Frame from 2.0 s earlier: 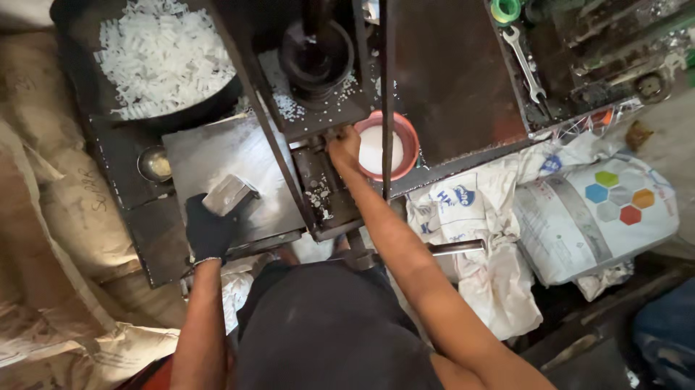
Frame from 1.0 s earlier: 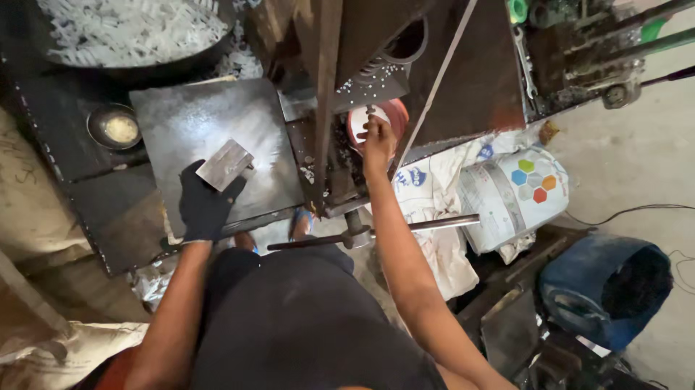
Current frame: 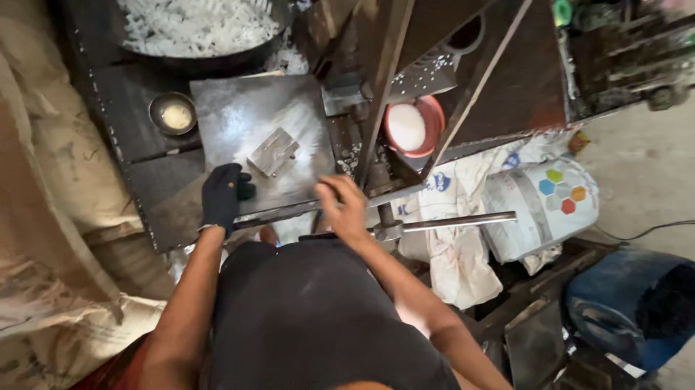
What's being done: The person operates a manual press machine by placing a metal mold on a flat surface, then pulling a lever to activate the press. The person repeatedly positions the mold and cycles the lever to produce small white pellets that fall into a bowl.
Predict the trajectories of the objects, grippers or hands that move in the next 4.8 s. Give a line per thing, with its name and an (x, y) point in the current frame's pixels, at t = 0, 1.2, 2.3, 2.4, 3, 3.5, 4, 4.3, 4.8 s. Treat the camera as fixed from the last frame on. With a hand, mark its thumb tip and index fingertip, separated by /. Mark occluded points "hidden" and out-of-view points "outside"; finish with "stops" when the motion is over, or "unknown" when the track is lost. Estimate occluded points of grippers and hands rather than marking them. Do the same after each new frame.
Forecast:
steel mold block with pins: (273, 152) (273, 152) (273, 158) (281, 165) (305, 162) (301, 169) (258, 165) (256, 159) (259, 159)
left hand: (234, 169)/(240, 167) (333, 126)/(326, 114) (287, 179)/(263, 143) (278, 145)/(284, 147) (308, 184)/(308, 136) (300, 194)/(305, 149) (248, 143)/(243, 134) (247, 137)/(238, 130) (237, 139)/(241, 135)
right hand: (320, 190)/(323, 181) (399, 170)/(401, 165) (402, 158)/(405, 159) (403, 159)/(404, 161) (399, 159)/(401, 160) (400, 170)/(403, 167) (298, 192)/(297, 190) (268, 161)/(269, 169) (291, 176)/(288, 181)

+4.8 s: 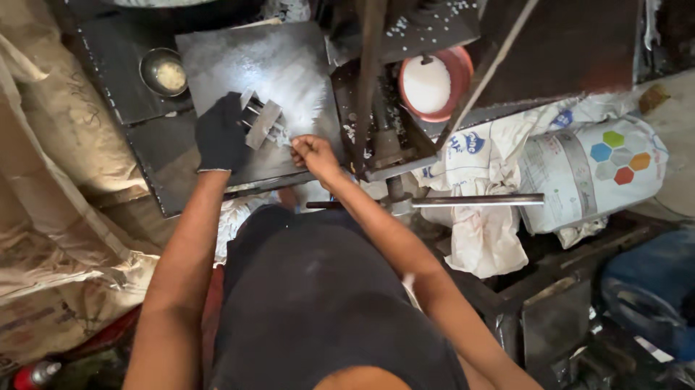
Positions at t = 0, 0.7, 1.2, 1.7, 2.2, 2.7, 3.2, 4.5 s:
steel mold block with pins: (258, 121) (254, 118) (249, 117) (254, 121) (254, 121) (254, 121) (253, 112) (340, 38)
flat steel mold plate: hidden hidden hidden hidden hidden (291, 132) (267, 125) (345, 52)
left hand: (234, 98)/(239, 94) (268, 152)/(220, 113) (257, 136)/(235, 123) (321, 149)/(308, 128) (336, 82)/(336, 69) (281, 160)/(266, 147) (257, 140)/(238, 117) (340, 68)/(317, 47)
right hand: (295, 140)/(291, 145) (240, 13)/outside (255, 106)/(243, 98) (391, 140)/(391, 139) (402, 132)/(404, 133) (307, 154)/(318, 120) (266, 128)/(282, 107) (399, 121)/(402, 124)

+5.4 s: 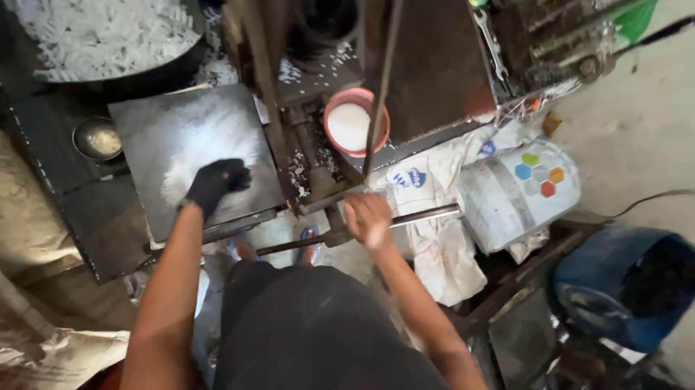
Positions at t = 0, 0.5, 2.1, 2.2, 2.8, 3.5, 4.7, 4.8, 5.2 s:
black-handled control lever: (665, 29) (665, 29) (665, 29) (665, 29) outside outside (651, 66) stops
left hand: (234, 164)/(241, 163) (241, 226)/(248, 221) (315, 174)/(299, 160) (306, 162)/(306, 163) (300, 163)/(309, 169) (303, 164)/(310, 170) (300, 161)/(304, 168) (302, 164)/(304, 165) (291, 250)/(277, 233)
right hand: (347, 202)/(349, 198) (338, 220)/(333, 230) (514, 132)/(533, 120) (643, 70)/(653, 60) outside outside (664, 26)/(652, 49) (668, 35)/(653, 60) (679, 32)/(663, 46)

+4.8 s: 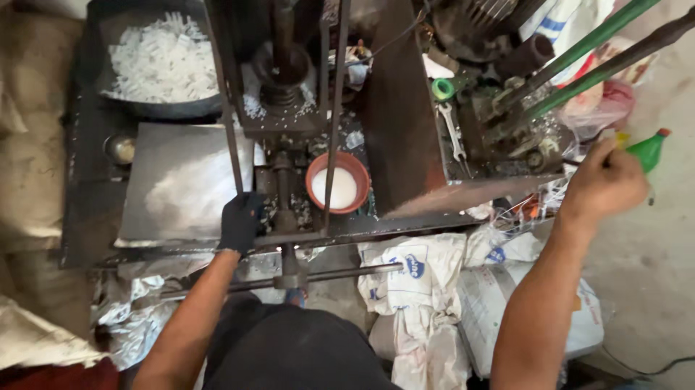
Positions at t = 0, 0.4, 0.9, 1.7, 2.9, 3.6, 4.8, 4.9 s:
steel mold block with pins: (264, 154) (264, 154) (264, 154) (264, 154) hidden (206, 158) (168, 172) (168, 172)
steel T-bar clamp handle: (290, 281) (290, 289) (301, 290) (294, 276) stops
left hand: (258, 199)/(263, 202) (231, 283)/(229, 264) (212, 306)/(205, 300) (253, 280)/(250, 283) (261, 160)/(257, 146) (208, 172)/(192, 154) (171, 190)/(152, 164) (171, 190)/(151, 165)
right hand: (608, 146)/(598, 168) (612, 142)/(603, 155) (414, 258)/(404, 263) (219, 293)/(218, 303) (307, 151)/(303, 152) (289, 149)/(294, 142) (332, 167)/(339, 160) (344, 164)/(346, 160)

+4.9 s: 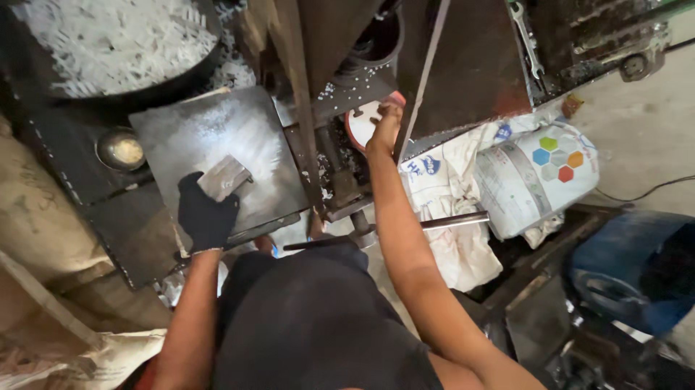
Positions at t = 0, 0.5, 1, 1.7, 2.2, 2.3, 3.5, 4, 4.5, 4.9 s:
steel mold block with pins: (224, 178) (214, 179) (214, 174) (224, 180) (224, 180) (224, 180) (258, 181) (265, 182) (222, 188) (224, 186)
flat steel mold plate: hidden hidden (235, 187) (272, 163) hidden hidden hidden hidden hidden hidden
left hand: (233, 195)/(200, 174) (205, 194)/(191, 186) (202, 229)/(205, 222) (276, 174)/(269, 165) (300, 123)/(296, 120) (293, 125)/(286, 121) (269, 208)/(249, 153) (272, 199)/(265, 159) (222, 182)/(204, 156) (197, 169)/(203, 168)
right hand: (387, 104)/(384, 98) (336, 162)/(335, 166) (218, 202)/(246, 153) (337, 192)/(337, 186) (357, 169)/(357, 166) (357, 169)/(358, 165) (354, 164)/(357, 165) (350, 168)/(354, 167) (295, 207)/(294, 204) (238, 187)/(242, 194)

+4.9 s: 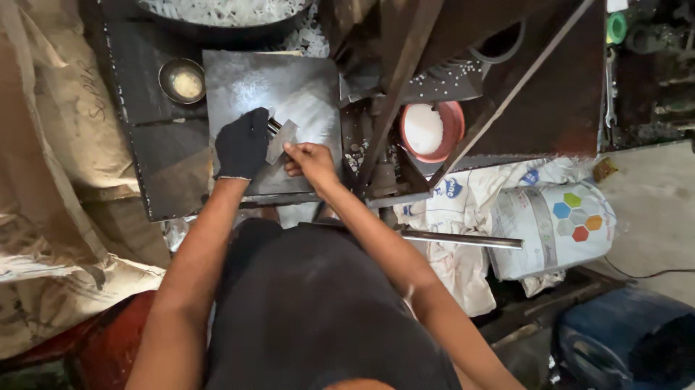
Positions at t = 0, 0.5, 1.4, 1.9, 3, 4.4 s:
steel mold block with pins: (277, 139) (279, 134) (269, 140) (270, 141) (270, 141) (349, 79)
flat steel mold plate: hidden hidden hidden hidden (301, 162) (351, 90)
left hand: (262, 112)/(264, 114) (257, 118)/(260, 113) (275, 159)/(246, 134) (280, 184)/(270, 173) (303, 179)/(290, 162) (355, 102)/(335, 66)
right hand: (287, 145)/(287, 153) (308, 166)/(304, 168) (285, 131)/(266, 117) (325, 186)/(327, 183) (333, 189)/(332, 173) (407, 160)/(410, 159)

